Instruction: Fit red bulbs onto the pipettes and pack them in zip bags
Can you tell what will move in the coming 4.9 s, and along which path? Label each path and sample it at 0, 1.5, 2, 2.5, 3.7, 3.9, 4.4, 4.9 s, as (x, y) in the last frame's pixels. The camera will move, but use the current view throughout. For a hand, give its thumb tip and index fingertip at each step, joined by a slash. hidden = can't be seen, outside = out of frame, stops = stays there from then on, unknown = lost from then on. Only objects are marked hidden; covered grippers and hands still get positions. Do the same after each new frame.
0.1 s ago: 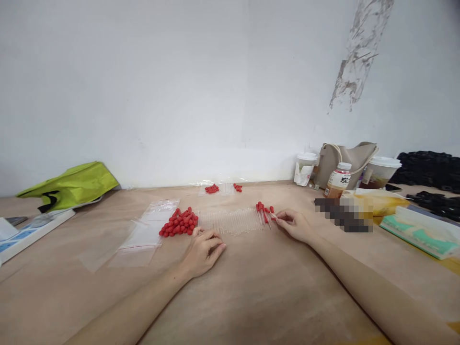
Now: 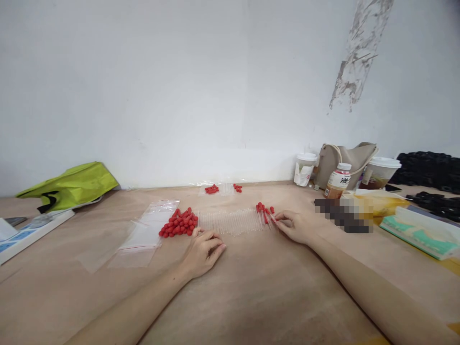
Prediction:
red rubber bulb: hidden (244, 243) (246, 239) (244, 237) (245, 242) (244, 243) (243, 242) (266, 193)
clear glass pipette tube: hidden hidden (218, 204) (225, 239) (233, 243) (231, 243) (232, 243) (265, 211)
left hand: (224, 245)/(225, 250) (204, 210)/(197, 213) (218, 201)/(216, 207) (225, 242)/(229, 242) (227, 248)/(238, 242) (228, 248)/(239, 243) (230, 247)/(239, 242) (229, 246)/(234, 243)
right hand: (277, 222)/(274, 220) (246, 247)/(238, 242) (247, 242)/(241, 240) (244, 239)/(238, 236) (242, 243)/(235, 243) (242, 247)/(234, 244) (240, 245)/(233, 243) (264, 198)/(261, 195)

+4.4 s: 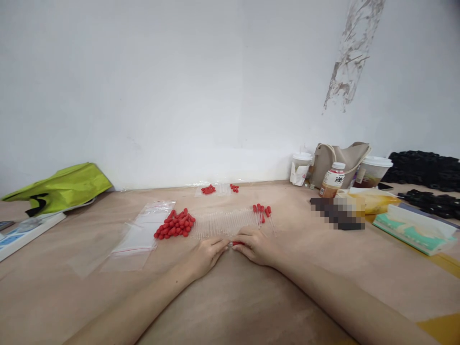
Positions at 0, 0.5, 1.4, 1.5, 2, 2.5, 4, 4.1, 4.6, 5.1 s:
red rubber bulb: (239, 243) (262, 194) (265, 207) stops
clear glass pipette tube: (226, 244) (260, 212) (264, 219) stops
red rubber bulb: hidden hidden hidden hidden (271, 216) (244, 243) (244, 233) (239, 232) (237, 237) (238, 240)
left hand: (226, 249)/(235, 243) (224, 248)/(230, 245) (224, 247)/(229, 249) (224, 247)/(229, 249) (224, 248)/(228, 249) (209, 234)/(207, 237) (212, 237)/(212, 242) (211, 241)/(213, 244) (216, 239)/(218, 240) (217, 243)/(222, 246)
right hand: (236, 247)/(229, 244) (259, 198)/(257, 196) (268, 221)/(265, 219) (266, 223)/(266, 220) (271, 220)/(270, 222) (253, 246)/(247, 243) (247, 235)/(244, 233) (243, 234)/(237, 230) (241, 240)/(236, 238) (236, 245)/(231, 244)

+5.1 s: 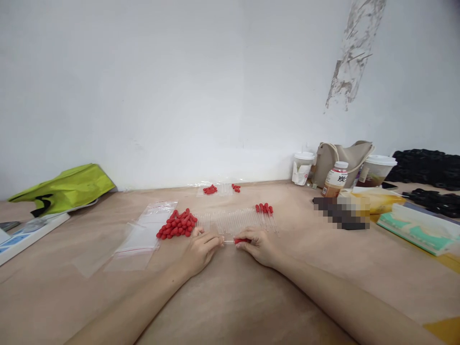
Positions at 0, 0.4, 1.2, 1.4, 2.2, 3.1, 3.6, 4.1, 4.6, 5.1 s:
red rubber bulb: (241, 241) (242, 245) (240, 245) (239, 245) (280, 200) (270, 208) stops
clear glass pipette tube: (226, 241) (227, 245) (226, 246) (226, 245) (283, 217) (277, 222) stops
left hand: (219, 243)/(224, 246) (221, 246)/(222, 251) (223, 247)/(224, 252) (223, 247)/(224, 252) (218, 244)/(221, 245) (219, 245)/(219, 249) (218, 245)/(220, 247) (218, 245)/(219, 249) (216, 243)/(215, 247) (195, 223)/(192, 223)
right hand: (238, 245)/(234, 244) (239, 247)/(234, 248) (234, 250)/(233, 249) (234, 249)/(233, 248) (275, 201)/(277, 197) (274, 208)/(277, 210) (267, 217)/(265, 219) (269, 217)/(267, 221) stops

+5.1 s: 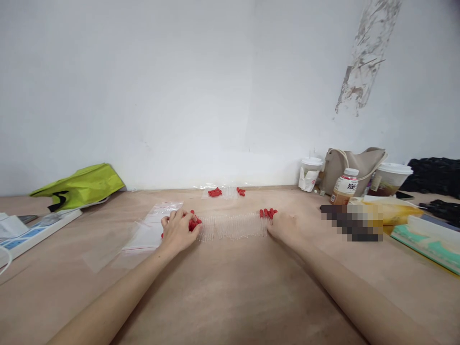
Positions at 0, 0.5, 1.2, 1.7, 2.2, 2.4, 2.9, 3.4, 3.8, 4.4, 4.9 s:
red rubber bulb: hidden hidden (219, 249) (224, 235) (223, 235) (225, 239) (225, 244) (226, 247) (235, 221) (269, 209) (269, 211)
clear glass pipette tube: hidden hidden (237, 233) (240, 231) (239, 236) (240, 238) (240, 243) (239, 245) (248, 226) (274, 220) hidden
left hand: (199, 224)/(196, 224) (202, 217)/(198, 218) (219, 253)/(221, 249) (226, 238)/(227, 236) (226, 239)/(230, 238) (227, 241)/(232, 241) (230, 245)/(233, 248) (230, 247)/(234, 247) (222, 244)/(225, 228) (221, 244)/(225, 243) (221, 244)/(224, 245)
right hand: (272, 222)/(274, 224) (274, 232)/(274, 233) (253, 240)/(238, 234) (248, 236)/(245, 240) (247, 238)/(239, 236) (248, 238)/(240, 238) (248, 242)/(243, 244) (243, 244)/(238, 247) (254, 228)/(255, 232) (273, 221)/(270, 219) (270, 222)/(268, 223)

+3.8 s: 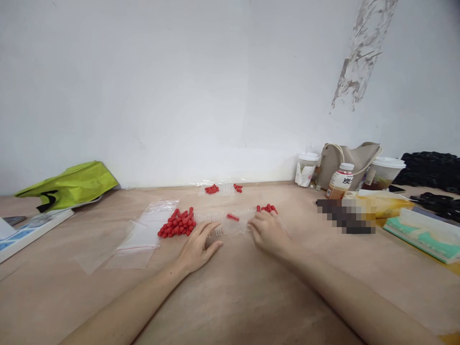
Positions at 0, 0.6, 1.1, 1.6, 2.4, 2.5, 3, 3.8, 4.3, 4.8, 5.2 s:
red rubber bulb: (233, 218) (266, 205) (266, 207) (266, 207) hidden hidden hidden hidden hidden hidden hidden
clear glass pipette tube: (246, 222) (271, 216) hidden hidden hidden hidden hidden hidden hidden hidden hidden
red rubber bulb: hidden hidden hidden hidden hidden hidden (200, 193) (217, 232) (219, 237) (220, 241) (220, 245)
clear glass pipette tube: hidden hidden hidden hidden hidden hidden (238, 224) (236, 231) (235, 235) (236, 240) (235, 242)
left hand: (220, 242)/(223, 225) (219, 241)/(223, 240) (219, 242)/(222, 242) (201, 227)/(199, 220) (195, 207)/(189, 205) (194, 208)/(189, 205) (202, 196)/(201, 195) (220, 235)/(219, 226) (223, 239)/(225, 240) (226, 243)/(225, 245) (227, 246)/(226, 249)
right hand: (252, 225)/(252, 229) (270, 217)/(268, 215) (267, 218)/(265, 219) (264, 218)/(265, 222) (263, 217)/(260, 212) (263, 215)/(262, 214) (250, 227)/(242, 226) (245, 232)/(240, 233) (244, 235)/(239, 238) (243, 239)/(239, 243) (241, 241)/(238, 247)

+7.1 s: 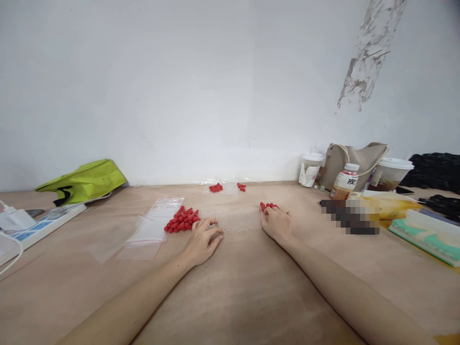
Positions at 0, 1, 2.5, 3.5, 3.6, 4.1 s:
red rubber bulb: hidden hidden (226, 242) (228, 235) (227, 235) (226, 232)
clear glass pipette tube: hidden hidden (248, 221) (240, 237) (240, 235) (239, 233)
left hand: (220, 236)/(223, 234) (220, 236)/(223, 235) (224, 245)/(231, 240) (228, 238)/(234, 237) (228, 237)/(233, 237) (228, 235)/(231, 235)
right hand: (265, 212)/(266, 216) (263, 217)/(266, 218) (258, 226)/(248, 222) (246, 238)/(239, 239) (248, 235)/(241, 237) (247, 235)/(242, 236)

